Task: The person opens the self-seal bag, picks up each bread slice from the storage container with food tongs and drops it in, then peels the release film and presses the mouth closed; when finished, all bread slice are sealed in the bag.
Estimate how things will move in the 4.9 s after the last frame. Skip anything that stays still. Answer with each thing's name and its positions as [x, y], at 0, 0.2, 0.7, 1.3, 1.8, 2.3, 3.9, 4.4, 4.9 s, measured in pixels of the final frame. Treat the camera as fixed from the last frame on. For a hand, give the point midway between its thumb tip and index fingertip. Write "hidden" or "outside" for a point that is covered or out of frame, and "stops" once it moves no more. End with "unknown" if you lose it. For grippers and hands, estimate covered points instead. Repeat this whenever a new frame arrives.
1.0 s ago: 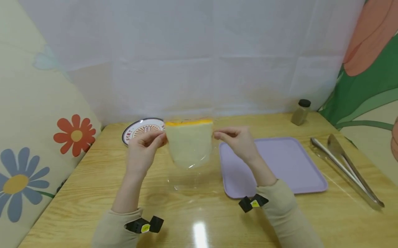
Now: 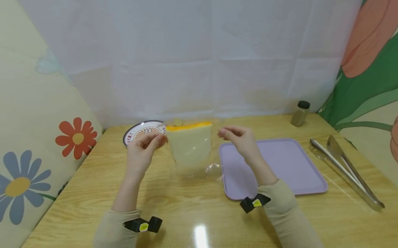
clear self-seal bag with bread slices: [192, 147] [191, 142] [190, 143] [192, 148] [193, 150] [192, 157] [192, 157] [193, 147] [192, 155]
left hand: [153, 137] [150, 133] [152, 133] [154, 138] [155, 141] [156, 144] [156, 145] [155, 140] [156, 145]

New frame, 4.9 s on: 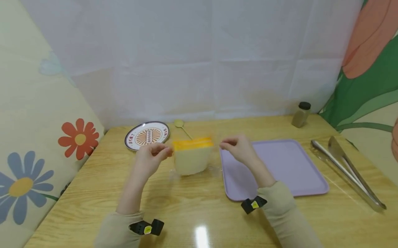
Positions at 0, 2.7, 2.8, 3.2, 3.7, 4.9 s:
clear self-seal bag with bread slices: [193, 156] [193, 145] [194, 148] [195, 147] [191, 150] [196, 158]
left hand: [157, 145] [153, 134] [153, 134] [153, 134] [151, 134] [158, 135]
right hand: [208, 140] [211, 127] [211, 127] unknown

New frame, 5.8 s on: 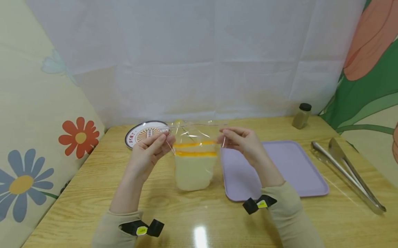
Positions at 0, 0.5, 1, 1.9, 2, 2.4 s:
right hand: [209, 132] [211, 134] [208, 119] [160, 131] [160, 131] unknown

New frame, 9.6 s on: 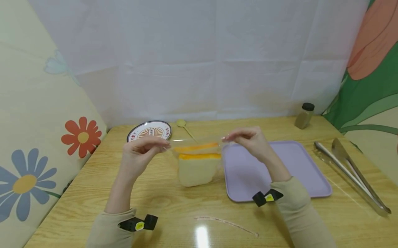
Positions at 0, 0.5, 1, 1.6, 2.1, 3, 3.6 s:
left hand: [153, 145] [152, 147] [155, 144] [155, 138] [158, 142] stops
right hand: [216, 137] [217, 140] [212, 139] [216, 137] [212, 140] [169, 144] [170, 145]

